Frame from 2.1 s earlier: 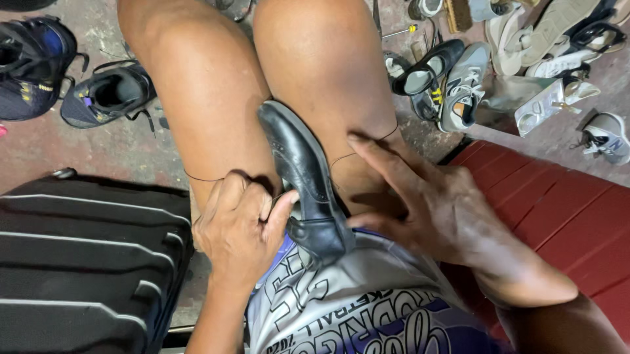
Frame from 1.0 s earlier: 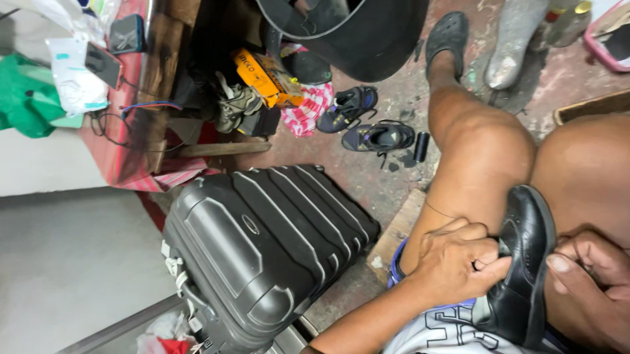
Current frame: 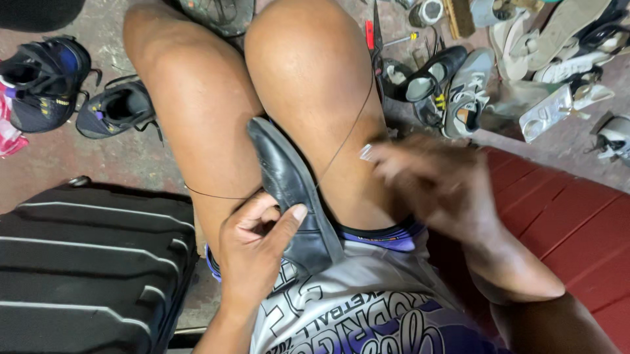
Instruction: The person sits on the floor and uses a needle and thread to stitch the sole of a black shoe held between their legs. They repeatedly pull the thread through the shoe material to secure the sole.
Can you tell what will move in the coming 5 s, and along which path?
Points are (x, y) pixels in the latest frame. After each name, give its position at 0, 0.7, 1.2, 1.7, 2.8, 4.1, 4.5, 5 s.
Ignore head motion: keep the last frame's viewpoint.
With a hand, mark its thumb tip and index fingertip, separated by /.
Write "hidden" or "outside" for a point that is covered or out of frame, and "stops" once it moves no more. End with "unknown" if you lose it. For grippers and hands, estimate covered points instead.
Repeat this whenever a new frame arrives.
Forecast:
black leather strap shoe: (293, 195) (301, 192) (298, 192) (301, 190) (310, 185) (303, 192) stops
brass-handled stitching awl: hidden (325, 186) (322, 183) hidden (370, 175) (329, 187) (340, 189) (352, 191)
black sewing thread: (340, 148) (350, 142) (345, 141) (348, 149) (255, 221) (352, 136) (342, 142) (343, 151)
left hand: (301, 212)/(293, 217) (305, 210)/(304, 190) (310, 209)/(302, 190) (310, 206)/(292, 210) (200, 246)/(213, 244) (299, 202)/(304, 198) (297, 203)/(298, 200) (281, 207)/(277, 196)
right hand: (394, 159)/(374, 151) (355, 198)/(329, 175) (360, 205)/(335, 175) (347, 200)/(329, 178) (359, 181)/(354, 170) (344, 186)/(336, 182) (335, 197)/(361, 177) (391, 160)/(436, 152)

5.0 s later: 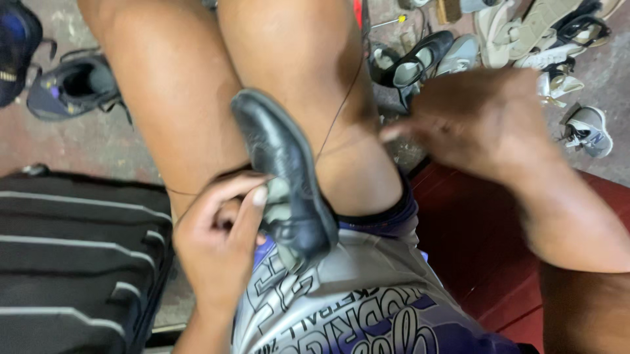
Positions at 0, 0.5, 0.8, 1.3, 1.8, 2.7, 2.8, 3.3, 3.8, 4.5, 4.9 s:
black leather strap shoe: (285, 177) (280, 135) (302, 169) (300, 166) (300, 178) (289, 175) (288, 173) (285, 165) (288, 175) (284, 163) (281, 153)
brass-handled stitching awl: (342, 172) (354, 174) (338, 169) (325, 184) (329, 181) (338, 176) (335, 172) (329, 159) (319, 177) (322, 168) (323, 166)
black sewing thread: (333, 128) (332, 124) (318, 169) (311, 192) (357, 142) (323, 162) (321, 159) (231, 180) (378, 133) (365, 107) (354, 110)
left hand: (263, 191)/(258, 179) (343, 174)/(342, 161) (283, 187)/(273, 128) (345, 209)/(295, 109) (343, 217)/(290, 114) (263, 188)/(235, 207) (257, 192)/(223, 226) (188, 194)/(176, 190) (269, 184)/(246, 213) (283, 181)/(261, 185) (274, 177)/(250, 203)
right hand: (385, 138)/(432, 130) (361, 193)/(388, 162) (340, 173)/(344, 158) (342, 167)/(338, 159) (606, 5)/outside (308, 220)/(318, 142) (297, 212)/(309, 133) (295, 198)/(306, 114) (305, 222)/(310, 127) (303, 182)/(312, 183) (277, 172)/(294, 172)

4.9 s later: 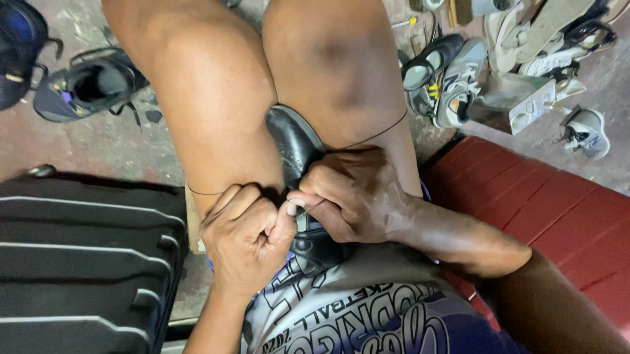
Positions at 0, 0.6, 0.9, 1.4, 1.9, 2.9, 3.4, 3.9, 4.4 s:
black leather strap shoe: (300, 175) (306, 192) (309, 193) (309, 189) (310, 187) (309, 194) (309, 188) (308, 194) (304, 199)
brass-handled stitching awl: (344, 192) (343, 187) (343, 185) (339, 181) (339, 174) (369, 181) (380, 170) (349, 184) (337, 193)
black sewing thread: (374, 136) (361, 143) (372, 145) (368, 143) (368, 144) (237, 201) (252, 230) (212, 212) (210, 214)
left hand: (293, 197)/(269, 223) (319, 214)/(311, 200) (319, 214)/(316, 193) (320, 212)/(318, 194) (324, 212)/(315, 183) (129, 215)/(124, 218) (220, 244)/(219, 236) (292, 204)/(302, 187) (300, 204)/(308, 197)
right hand: (297, 194)/(314, 194) (433, 138)/(415, 127) (372, 195)/(356, 181) (365, 190)/(343, 171) (376, 198)/(349, 166) (361, 178)/(355, 172) (364, 176)/(360, 161) (353, 194)/(349, 180) (346, 198)/(350, 190)

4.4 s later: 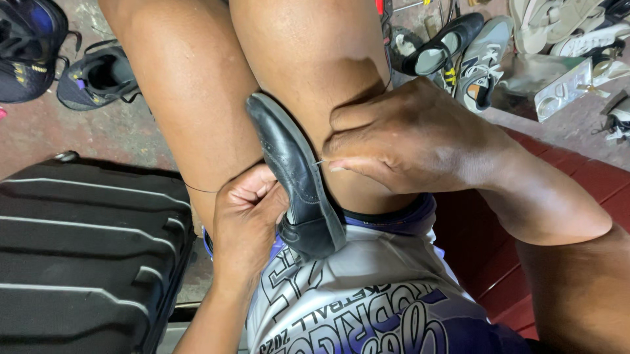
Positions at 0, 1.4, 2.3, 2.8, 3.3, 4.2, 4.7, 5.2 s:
black leather strap shoe: (298, 175) (279, 134) (307, 156) (306, 163) (303, 158) (292, 168) (302, 163) (300, 163)
brass-handled stitching awl: (325, 162) (402, 158) (357, 174) (345, 175) (335, 176) (332, 160) (351, 169) (342, 150)
black sewing thread: (202, 190) (349, 148) (311, 178) (354, 144) (334, 176) (237, 186) (337, 147) (195, 165)
left hand: (294, 180)/(302, 173) (343, 185)/(330, 159) (342, 190)/(319, 102) (342, 195)/(296, 106) (337, 185)/(299, 110) (155, 199)/(145, 212) (285, 175)/(264, 193) (270, 187)/(259, 176)
right hand: (334, 168)/(338, 159) (366, 170)/(418, 149) (336, 179)/(333, 171) outside (363, 161)/(348, 133) (296, 187)/(306, 118) (329, 213)/(337, 110) (340, 160)/(352, 154)

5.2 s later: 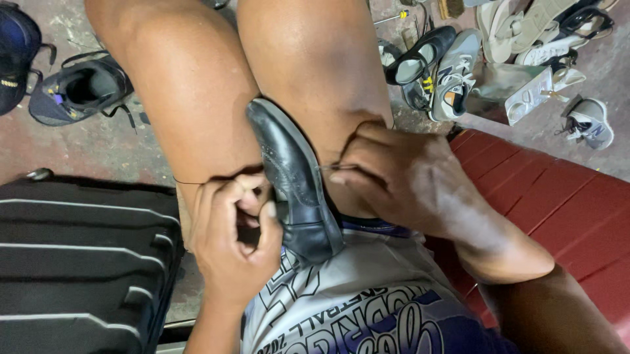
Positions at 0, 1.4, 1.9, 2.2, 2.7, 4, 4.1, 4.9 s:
black leather strap shoe: (295, 180) (295, 178) (291, 177) (292, 178) (297, 178) (306, 179) (306, 174) (321, 164)
brass-handled stitching awl: (337, 166) hidden (316, 163) (317, 160) hidden (372, 161) (380, 156) (392, 144)
black sewing thread: (189, 183) (344, 140) (352, 128) (355, 127) (370, 120) (230, 155) (217, 158) (214, 176)
left hand: (265, 203)/(254, 193) (307, 200)/(302, 188) (303, 201)/(302, 182) (305, 201)/(304, 180) (311, 199)/(307, 186) (127, 205)/(114, 201) (200, 201)/(174, 184) (297, 183)/(312, 169)
right hand: (335, 176)/(346, 170) (402, 130)/(380, 124) (350, 172)/(324, 152) (351, 174)/(323, 152) (361, 178)/(331, 150) (354, 165)/(345, 155) (355, 164)/(347, 154) (372, 155)/(362, 137)

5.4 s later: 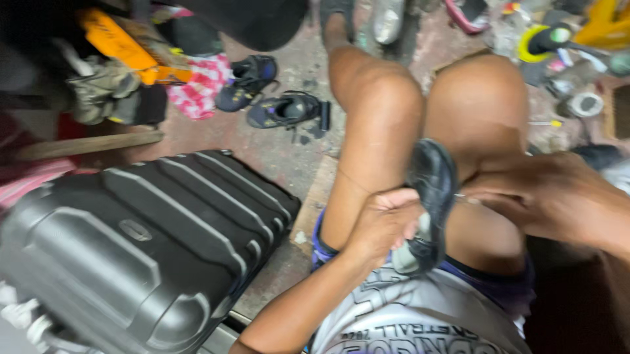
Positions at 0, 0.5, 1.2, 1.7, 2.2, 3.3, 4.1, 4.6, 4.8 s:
black leather strap shoe: (429, 205) (409, 194) (405, 183) (417, 158) (431, 167) (420, 172) (402, 178) stops
brass-handled stitching awl: (482, 198) (447, 180) (469, 163) (461, 172) (454, 180) hidden (441, 188) (432, 178) (436, 181)
black sewing thread: (354, 181) (340, 174) (336, 164) (454, 167) (441, 177) (464, 175) (480, 163) (338, 184) (477, 157)
left hand: (423, 204)/(425, 210) (412, 191)/(418, 191) (401, 187)/(406, 187) (433, 188)/(428, 164) (426, 168)/(429, 148) (440, 201)/(435, 120) (382, 185)/(362, 188) (309, 183)/(296, 196) (378, 186)/(364, 175)
right hand: (476, 206)/(460, 188) (451, 187)/(450, 179) (444, 176)/(504, 172) (464, 196)/(517, 193) (440, 193)/(457, 172) outside (406, 211)/(432, 158) (393, 192)/(422, 146) (403, 203)/(438, 136)

